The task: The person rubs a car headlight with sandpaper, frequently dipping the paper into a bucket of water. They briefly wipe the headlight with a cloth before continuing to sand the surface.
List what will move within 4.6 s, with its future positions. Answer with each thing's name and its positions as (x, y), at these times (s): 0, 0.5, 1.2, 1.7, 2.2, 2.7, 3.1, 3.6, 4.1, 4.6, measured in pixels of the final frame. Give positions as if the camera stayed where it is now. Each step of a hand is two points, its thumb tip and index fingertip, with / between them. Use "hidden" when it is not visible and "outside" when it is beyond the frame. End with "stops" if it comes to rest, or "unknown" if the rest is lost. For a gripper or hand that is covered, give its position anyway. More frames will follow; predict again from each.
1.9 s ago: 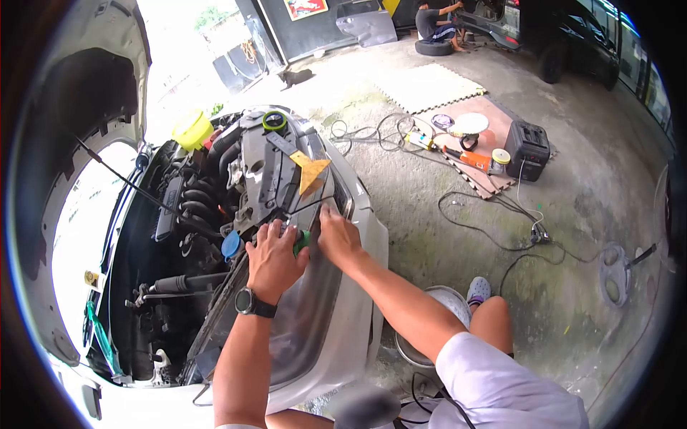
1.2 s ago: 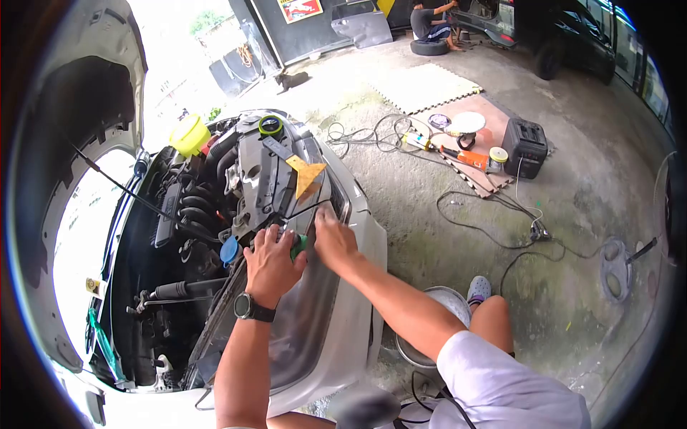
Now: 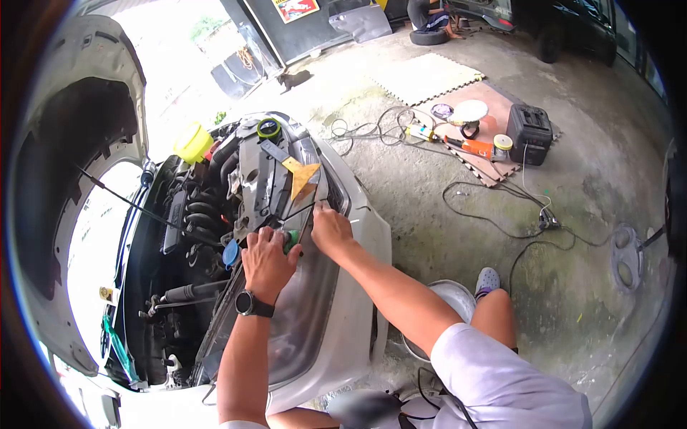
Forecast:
dark sandpaper piece: (323, 206) (323, 205) (357, 232) (382, 251) (411, 258) hidden hidden hidden hidden hidden
green sprayer with thin black nozzle: (291, 239) (292, 239) (293, 239) (303, 250) (314, 211) (308, 215) (286, 230) stops
left hand: (296, 248)/(281, 236) (299, 250)/(284, 238) (297, 247)/(283, 234) (305, 262)/(306, 242) (316, 217)/(313, 206) (298, 229)/(291, 211) (281, 235)/(274, 212) (295, 239)/(285, 216) unknown
right hand: (318, 225)/(320, 208) (320, 221)/(321, 205) (322, 224)/(318, 205) (389, 255)/(379, 241) (412, 256)/(407, 250) (326, 228)/(321, 209) (328, 229)/(323, 205) (323, 226)/(322, 207) stops

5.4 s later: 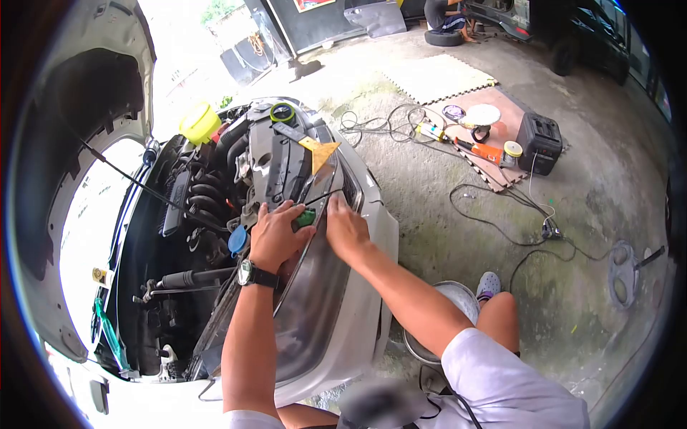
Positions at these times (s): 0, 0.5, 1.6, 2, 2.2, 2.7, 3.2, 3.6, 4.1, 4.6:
dark sandpaper piece: hidden hidden (360, 224) (350, 242) (338, 236) hidden hidden hidden hidden hidden
green sprayer with thin black nozzle: (305, 217) (304, 217) (291, 209) (299, 213) (299, 213) (305, 214) stops
left hand: (311, 228)/(301, 204) (312, 229)/(302, 204) (293, 217)/(285, 200) (338, 237)/(329, 225) (336, 238)/(328, 234) (310, 230)/(303, 212) (303, 225)/(294, 209) (305, 221)/(299, 198) stops
right hand: (333, 218)/(337, 197) (332, 226)/(334, 202) (367, 224)/(361, 208) (358, 242)/(355, 215) (346, 248)/(358, 222) (345, 244)/(339, 225) (339, 232)/(336, 207) stops

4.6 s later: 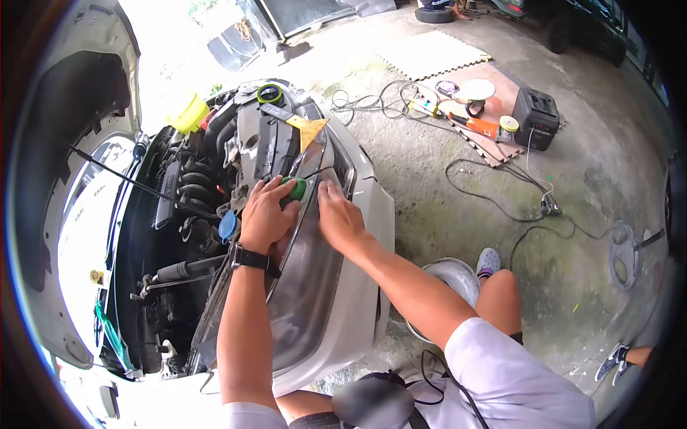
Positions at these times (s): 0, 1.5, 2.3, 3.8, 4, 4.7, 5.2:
right hand: (326, 207)/(323, 187) (324, 224)/(322, 199) (322, 221)/(321, 196) (320, 220)/(320, 195) (321, 222)/(320, 198) (326, 204)/(325, 182) (329, 199)/(327, 176)

